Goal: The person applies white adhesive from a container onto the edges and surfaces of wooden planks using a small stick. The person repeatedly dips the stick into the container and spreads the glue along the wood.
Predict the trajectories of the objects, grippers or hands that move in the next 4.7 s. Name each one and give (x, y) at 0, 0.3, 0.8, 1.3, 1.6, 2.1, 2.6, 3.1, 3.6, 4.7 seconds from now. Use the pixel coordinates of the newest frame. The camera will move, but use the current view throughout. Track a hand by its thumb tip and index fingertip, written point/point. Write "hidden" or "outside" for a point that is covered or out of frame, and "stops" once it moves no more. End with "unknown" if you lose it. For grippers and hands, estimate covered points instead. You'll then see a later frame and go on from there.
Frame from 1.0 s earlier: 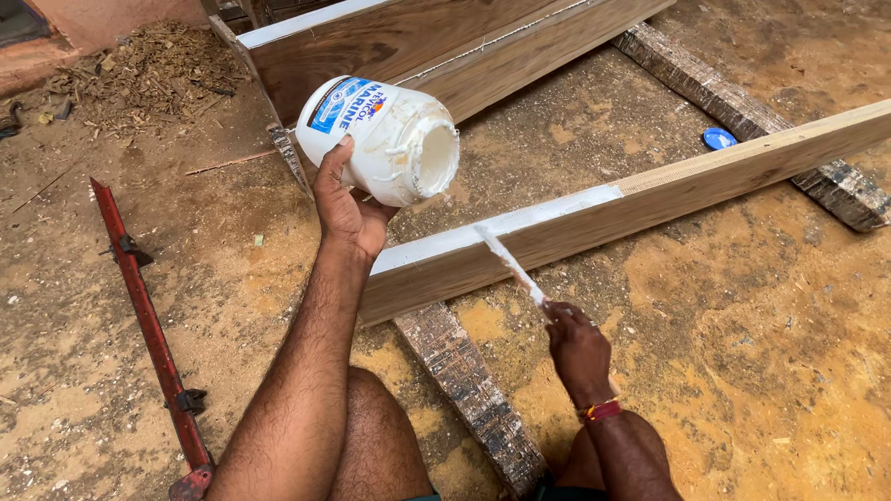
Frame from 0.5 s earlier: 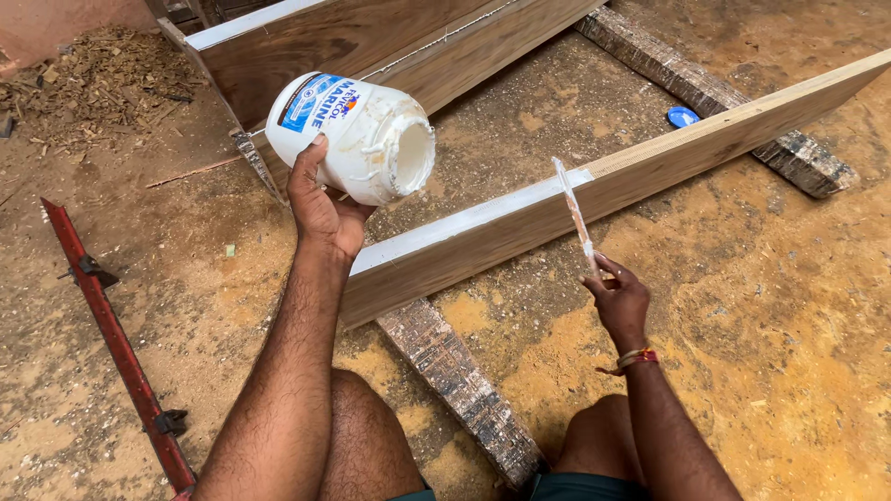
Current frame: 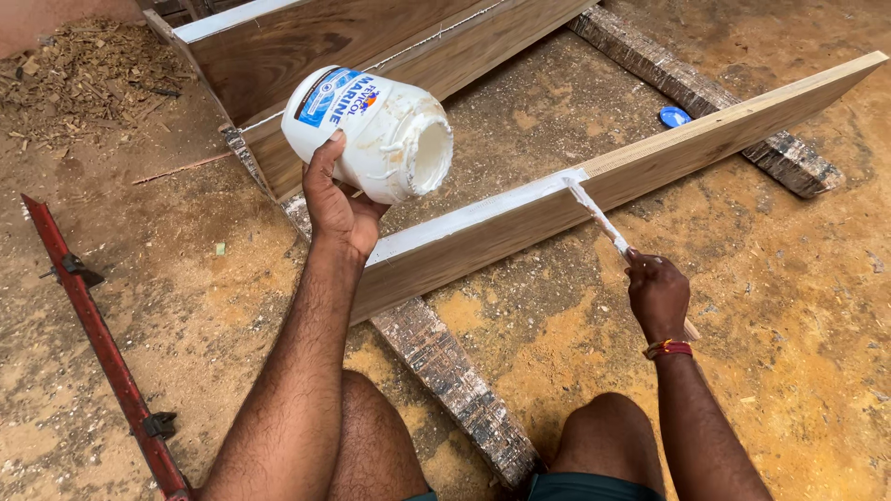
white Fevicol Marine glue jar: (368, 134) (363, 135) (369, 127) (373, 130) (369, 129) (384, 128) (422, 114) (455, 122) (456, 138) (395, 121)
thin wooden glue stick: (628, 253) (633, 250) (656, 239) (639, 244) (680, 208) (572, 215) (541, 180) (513, 198) (575, 252) (659, 225)
left hand: (339, 138)/(334, 135) (333, 143)/(328, 138) (334, 141)/(325, 125) (334, 138)/(331, 124) (329, 138)/(331, 125) (329, 134)/(364, 111) (403, 142)/(370, 95) (437, 156)/(399, 100) (434, 142)/(425, 126) (356, 126)/(365, 114)
right hand: (634, 266)/(633, 256) (634, 264)/(635, 251) (653, 255)/(655, 241) (637, 254)/(643, 245) (683, 235)/(690, 222) (569, 225)/(552, 185) (510, 179)/(515, 163) (525, 209)/(521, 208) (599, 272)/(589, 265) (662, 234)/(665, 228)

